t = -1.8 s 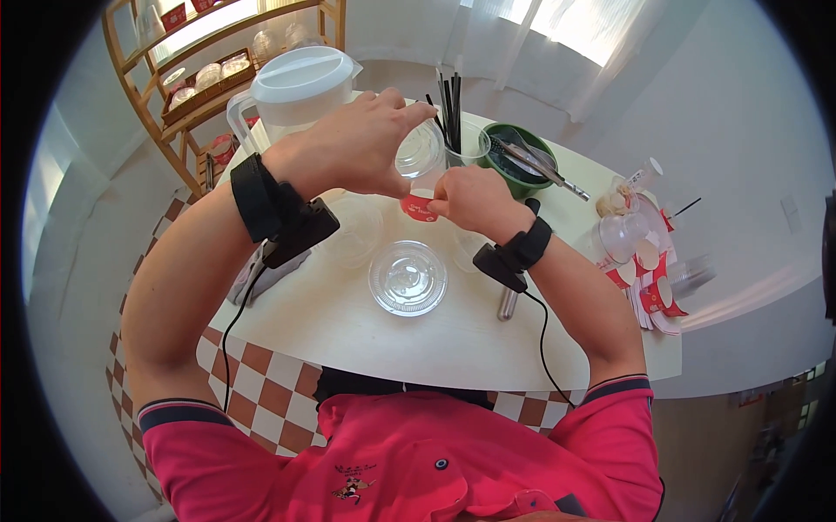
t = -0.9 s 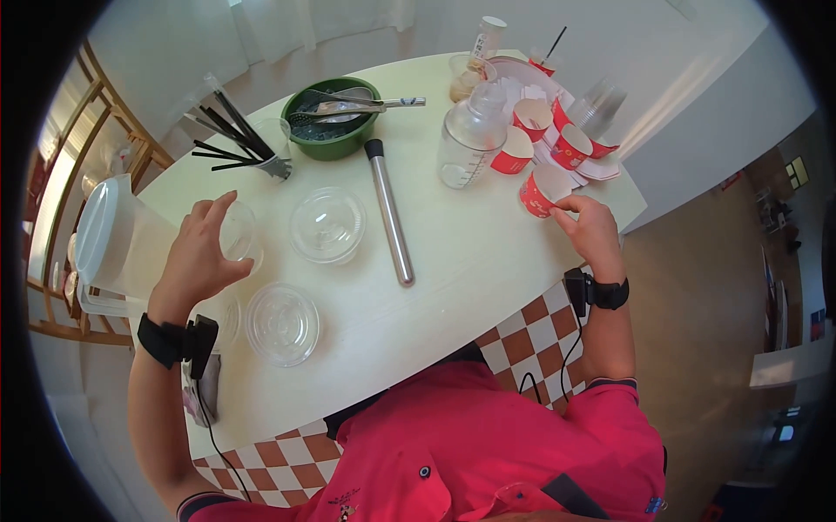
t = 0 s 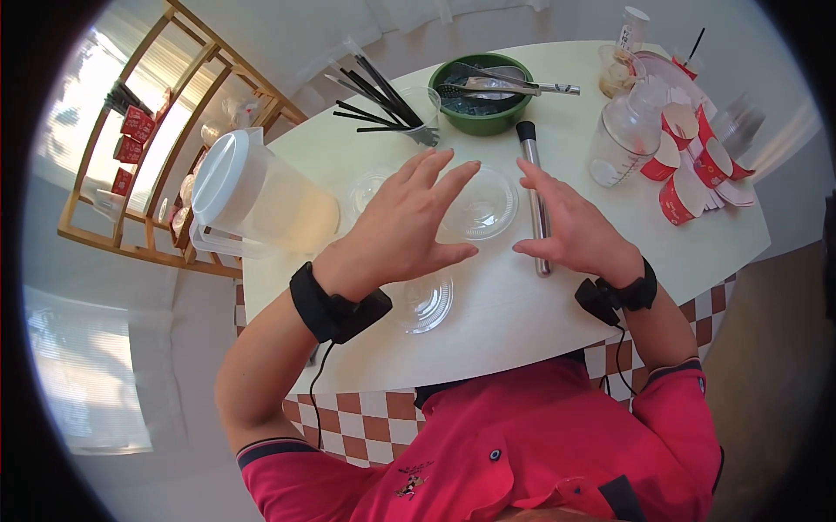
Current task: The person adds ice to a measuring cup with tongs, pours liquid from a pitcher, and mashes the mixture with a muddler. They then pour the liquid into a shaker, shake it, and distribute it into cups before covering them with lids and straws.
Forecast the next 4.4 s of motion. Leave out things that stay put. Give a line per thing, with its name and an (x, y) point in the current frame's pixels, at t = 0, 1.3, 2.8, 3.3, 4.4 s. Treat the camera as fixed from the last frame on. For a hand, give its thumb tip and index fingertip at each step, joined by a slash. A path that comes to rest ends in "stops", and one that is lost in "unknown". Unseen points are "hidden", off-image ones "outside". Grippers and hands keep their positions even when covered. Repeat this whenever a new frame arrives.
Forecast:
clear plastic cup: (376, 198) (376, 198) (398, 176) (500, 209) (384, 208)
clear plastic cup: (481, 206) (494, 227) (458, 212) stops
clear plastic lid: (479, 201) (490, 218) (398, 159) (502, 189) (303, 211)
clear plastic lid: (372, 194) (372, 194) (396, 166) (495, 203) (299, 222)
left hand: (463, 247)/(472, 162) (496, 263)/(509, 174) (398, 210)/(394, 107) (498, 242)/(491, 128) (320, 264)/(292, 177)
right hand: (522, 246)/(523, 167) (482, 253)/(493, 194) (488, 241)/(505, 122) (449, 257)/(499, 107) (392, 250)/(394, 175)

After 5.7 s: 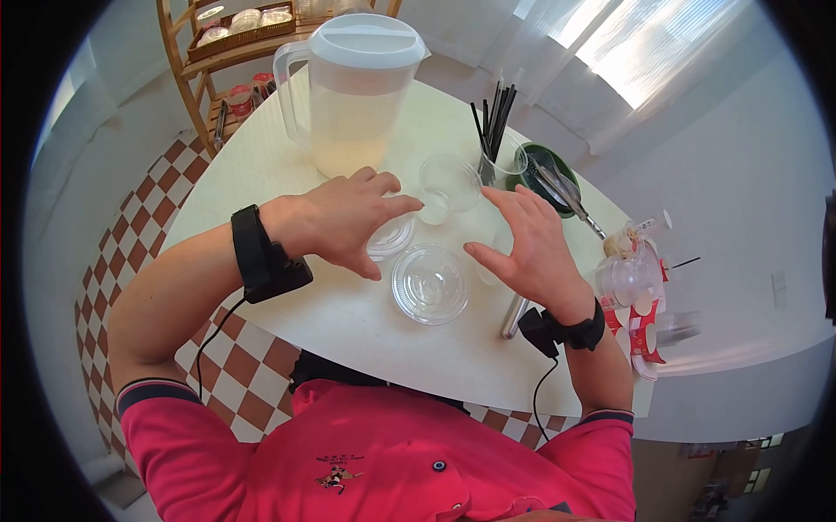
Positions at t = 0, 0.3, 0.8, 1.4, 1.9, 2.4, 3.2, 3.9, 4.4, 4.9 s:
clear plastic cup: (384, 240) (395, 200) (418, 189) (383, 200) (358, 214) stops
clear plastic cup: (428, 287) (428, 287) (428, 287) (428, 287) (428, 287) (428, 287) (439, 306) (434, 287) stops
clear plastic lid: (387, 232) (396, 187) (416, 178) (379, 188) (379, 191) (450, 265) (454, 298) (453, 257) (456, 288) (586, 348)
clear plastic lid: (387, 236) (396, 191) (417, 182) (379, 192) (379, 193) hidden hidden hidden hidden hidden
clear plastic lid: (430, 284) (430, 284) (430, 284) (430, 284) (430, 284) (430, 284) (434, 303) (432, 259) hidden hidden
left hand: (372, 269)/(412, 203) (386, 227)/(419, 155) (415, 220)/(439, 134) (369, 226)/(398, 152) (373, 219)/(397, 153) (427, 294)/(483, 232) (426, 325)/(484, 285) (439, 301)/(487, 226) (445, 329)/(509, 259) (471, 399)/(534, 364)
right hand: (472, 248)/(488, 190) (433, 260)/(451, 187) (383, 241)/(401, 156) (378, 235)/(396, 158) (433, 233)/(442, 179) (466, 334)/(495, 267) (411, 326)/(434, 271) (414, 323)/(452, 257) (470, 379)/(507, 309) (579, 355)/(592, 336)

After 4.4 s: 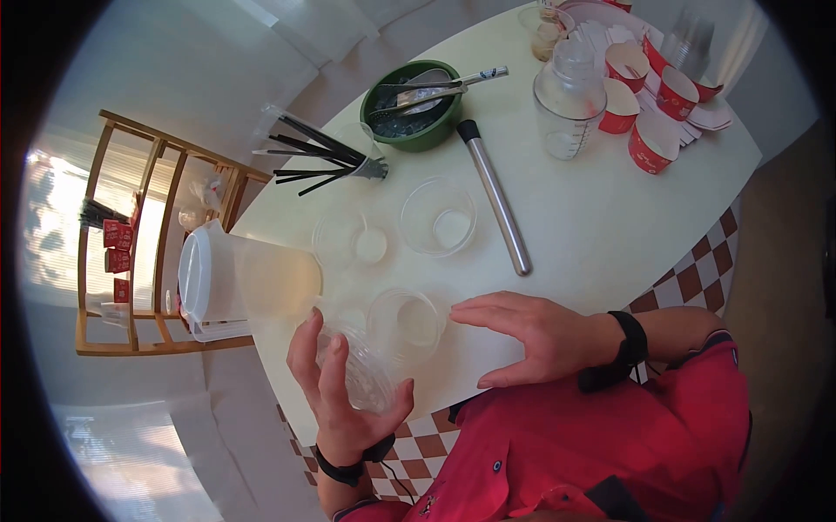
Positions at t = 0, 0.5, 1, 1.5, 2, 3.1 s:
clear plastic cup: (439, 218) (439, 218) (439, 218) (439, 218) (439, 218) (411, 281)
clear plastic lid: (358, 372) (592, 225) (605, 186) (557, 224) (557, 224) hidden
left hand: (410, 377)/(347, 328) (510, 389)/(515, 336) (461, 427)/(455, 400) (387, 389)/(387, 392) (398, 371)/(396, 373) (437, 337)/(368, 308)
right hand: (485, 380)/(452, 301) (604, 225)/(605, 181) (623, 189)/(637, 166) (581, 198)/(573, 190) (457, 258)/(432, 163) (435, 301)/(383, 245)

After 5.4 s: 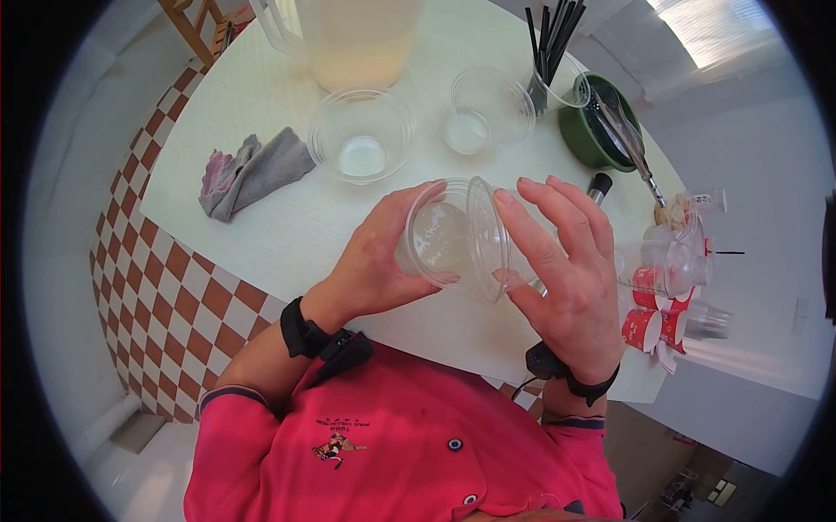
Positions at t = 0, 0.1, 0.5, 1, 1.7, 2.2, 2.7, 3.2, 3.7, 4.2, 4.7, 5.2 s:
clear plastic cup: (502, 240) (502, 240) (502, 239) (504, 236) (576, 217) (545, 210) stops
clear plastic cup: (362, 138) (362, 138) (362, 138) (362, 138) (362, 138) (362, 138) (362, 138) (371, 133) (431, 183) (445, 193) (441, 186) (389, 136)
right hand: (520, 266)/(498, 205) (519, 266)/(497, 205) (517, 270)/(497, 203) (508, 272)/(520, 191) (539, 243)/(604, 205) (538, 246)/(580, 206) stops

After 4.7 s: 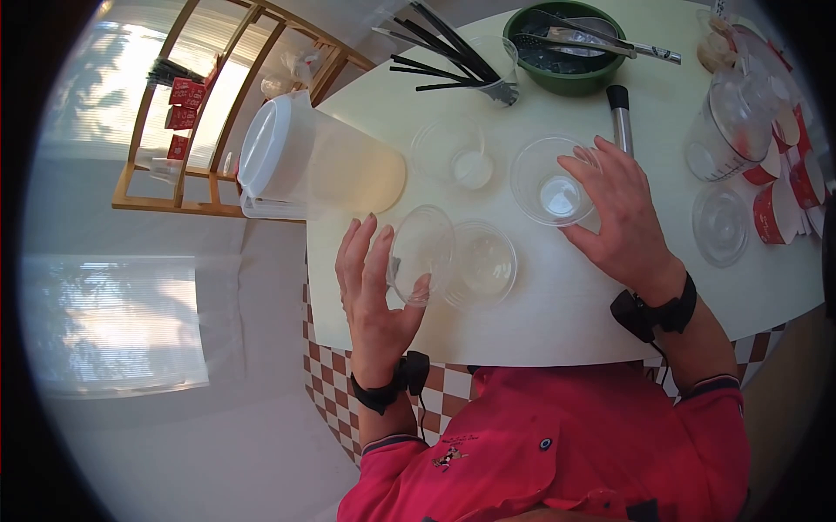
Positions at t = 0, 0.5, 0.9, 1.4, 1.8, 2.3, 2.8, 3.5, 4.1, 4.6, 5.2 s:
clear plastic cup: (452, 158) (452, 158) (452, 158) (452, 158) (452, 158) (452, 158) (452, 158) (452, 158) (450, 162) (396, 219) (396, 288)
clear plastic cup: (415, 254) (387, 238) (390, 230) (388, 228) (388, 228) (381, 226) (360, 234) stops
left hand: (423, 276)/(384, 227) (417, 264)/(350, 218) (420, 251)/(366, 217) (417, 244)/(367, 218) (420, 243)/(370, 217) (423, 239)/(371, 215) (411, 265)/(369, 236) (439, 211)/(420, 177) (443, 201)/(420, 189) (422, 268)/(360, 259) (416, 336)/(367, 326)

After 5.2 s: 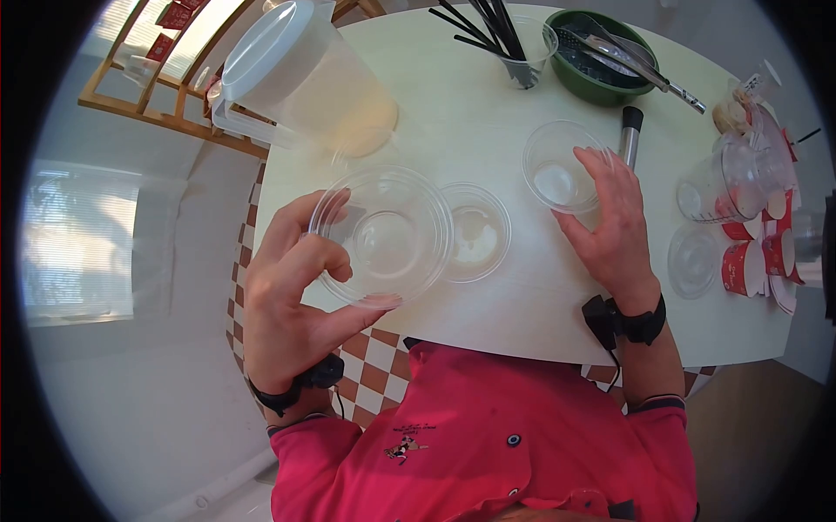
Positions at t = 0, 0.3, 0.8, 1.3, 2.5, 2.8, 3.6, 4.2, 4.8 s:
clear plastic cup: (383, 238) (383, 237) (388, 254) (397, 229) (430, 197) (431, 194) (460, 110) (563, 167) (503, 115)
clear plastic cup: (563, 170) (564, 169) (563, 168) (562, 169) hidden hidden (619, 148) (659, 163) (617, 146)
left hand: (392, 299)/(338, 276) (388, 300)/(336, 280) (381, 310)/(343, 282) (384, 281)/(357, 255) (417, 247)/(415, 251) (415, 245)/(413, 250) (456, 180)/(409, 144) (543, 209)/(546, 166) (490, 150)/(473, 106)

